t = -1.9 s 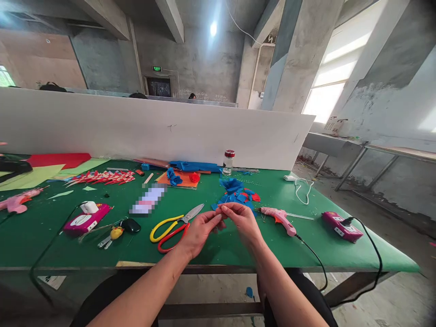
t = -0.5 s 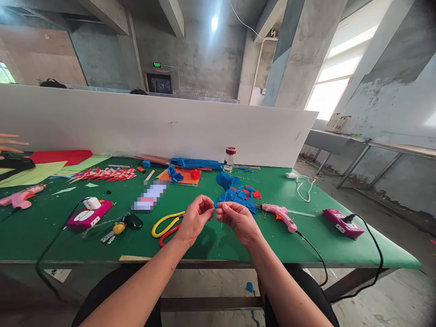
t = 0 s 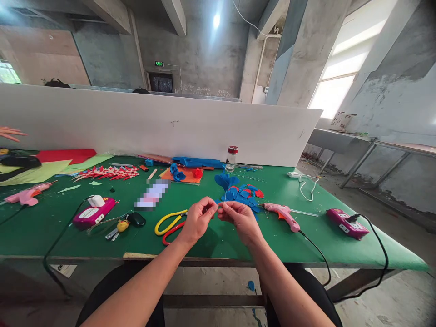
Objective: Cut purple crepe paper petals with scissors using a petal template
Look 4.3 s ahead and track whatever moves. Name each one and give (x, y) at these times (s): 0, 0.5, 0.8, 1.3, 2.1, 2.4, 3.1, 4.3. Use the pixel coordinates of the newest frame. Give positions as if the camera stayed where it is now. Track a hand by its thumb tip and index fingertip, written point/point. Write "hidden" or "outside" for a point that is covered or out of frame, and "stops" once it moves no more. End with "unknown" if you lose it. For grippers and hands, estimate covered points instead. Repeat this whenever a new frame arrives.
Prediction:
blue paper flower on wire stem: (226, 182) (236, 176) (236, 178) (235, 179) (241, 178) (244, 177) (245, 177) (241, 177)
left hand: (219, 205)/(217, 213) (225, 209)/(224, 209) (230, 214)/(228, 218) (228, 213)/(228, 212) (227, 209)/(228, 211) (228, 212)/(229, 214) (229, 209)/(227, 219) (232, 217)/(233, 219)
right hand: (224, 204)/(221, 205) (232, 198)/(229, 199) (229, 200)/(225, 201) (228, 199)/(225, 202) (231, 198)/(230, 202) stops

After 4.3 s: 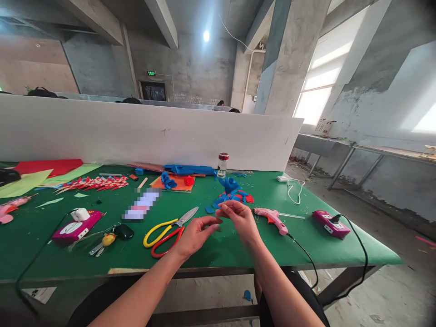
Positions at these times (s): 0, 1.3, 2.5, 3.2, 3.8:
blue paper flower on wire stem: (229, 185) (173, 176) (223, 196) (221, 195) (170, 178)
left hand: (221, 225)/(223, 227) (191, 203)/(189, 204) (230, 231)/(227, 234) (225, 228)/(221, 232) (158, 180)/(156, 181)
right hand: (223, 205)/(220, 207) (220, 207)/(220, 212) (223, 203)/(217, 206) (221, 208)/(215, 209) (230, 215)/(226, 223)

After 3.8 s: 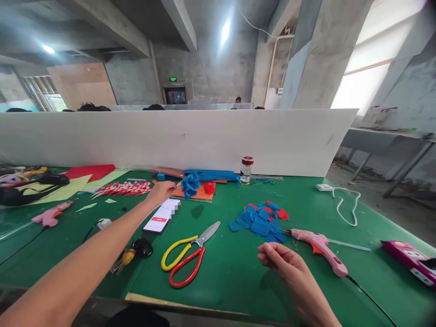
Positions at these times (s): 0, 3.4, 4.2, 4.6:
blue paper flower on wire stem: (191, 185) (203, 203) stops
left hand: (178, 187)/(176, 188) (184, 195)/(182, 194) (180, 186)/(179, 182) (183, 186)/(182, 183)
right hand: (266, 245)/(259, 252) (253, 239)/(247, 250) (253, 240)/(249, 255) (250, 238)/(247, 254)

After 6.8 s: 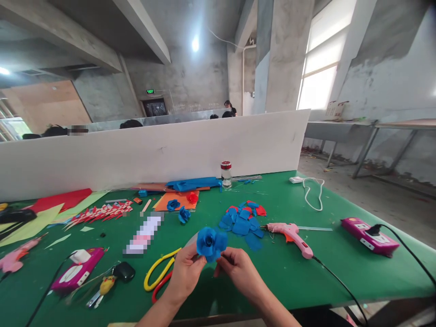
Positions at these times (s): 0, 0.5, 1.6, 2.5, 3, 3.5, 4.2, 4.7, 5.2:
blue paper flower on wire stem: (211, 243) (202, 234) (175, 208) (179, 205) (179, 206) (179, 206) (160, 185) (170, 193) (180, 204)
left hand: (212, 253)/(213, 263) (198, 241)/(202, 247) (167, 209)/(171, 210) (166, 199)/(164, 199) (171, 202)/(171, 198) (172, 204)/(171, 200) (158, 191)/(156, 191) (165, 198)/(165, 194) (172, 198)/(172, 195)
right hand: (215, 254)/(213, 269) (213, 256)/(209, 254) (217, 266)/(211, 272) (217, 273)/(211, 278) stops

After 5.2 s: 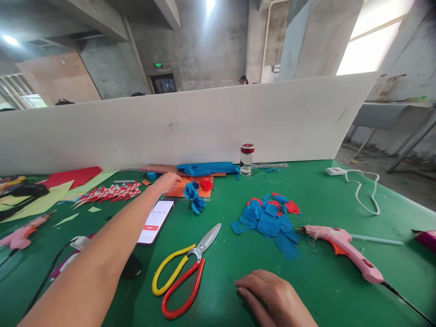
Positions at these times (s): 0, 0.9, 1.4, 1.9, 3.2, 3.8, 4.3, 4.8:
folded blue crepe paper: (208, 169) (208, 169) (208, 169) (217, 167) hidden (278, 166) (278, 170) (278, 170)
plastic pack of orange and purple crepe paper: (163, 169) (163, 169) (163, 169) (163, 169) (163, 169) (163, 169) (186, 168) (169, 154)
pile of blue and red paper petals: (268, 217) (274, 203) (276, 204) (282, 198) stops
small blue paper strip: (231, 280) hidden hidden (253, 221) stops
left hand: (182, 181)/(182, 178) (265, 214)/(261, 208) (257, 224)/(270, 232) (220, 168)/(220, 164) unknown
right hand: (243, 288)/(236, 296) (278, 231)/(273, 229) (312, 219)/(301, 221) (301, 240)/(290, 237) (286, 223)/(274, 218) (305, 226)/(295, 221) (295, 219)/(289, 221) (288, 222)/(281, 225)

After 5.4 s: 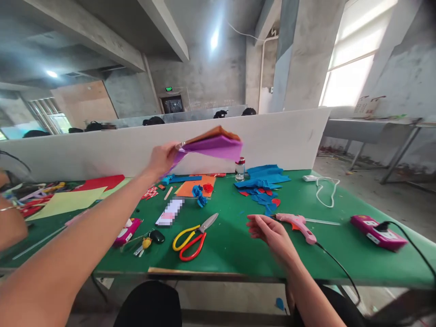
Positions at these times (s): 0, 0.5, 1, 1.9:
plastic pack of orange and purple crepe paper: (184, 150) (182, 190) (139, 158) (189, 155)
left hand: (179, 150)/(182, 150) (189, 177)/(196, 175) (143, 159)/(147, 158) (181, 160)/(189, 144)
right hand: (257, 215)/(248, 219) (240, 219)/(258, 190) (212, 189)/(210, 188) (234, 152)/(222, 148)

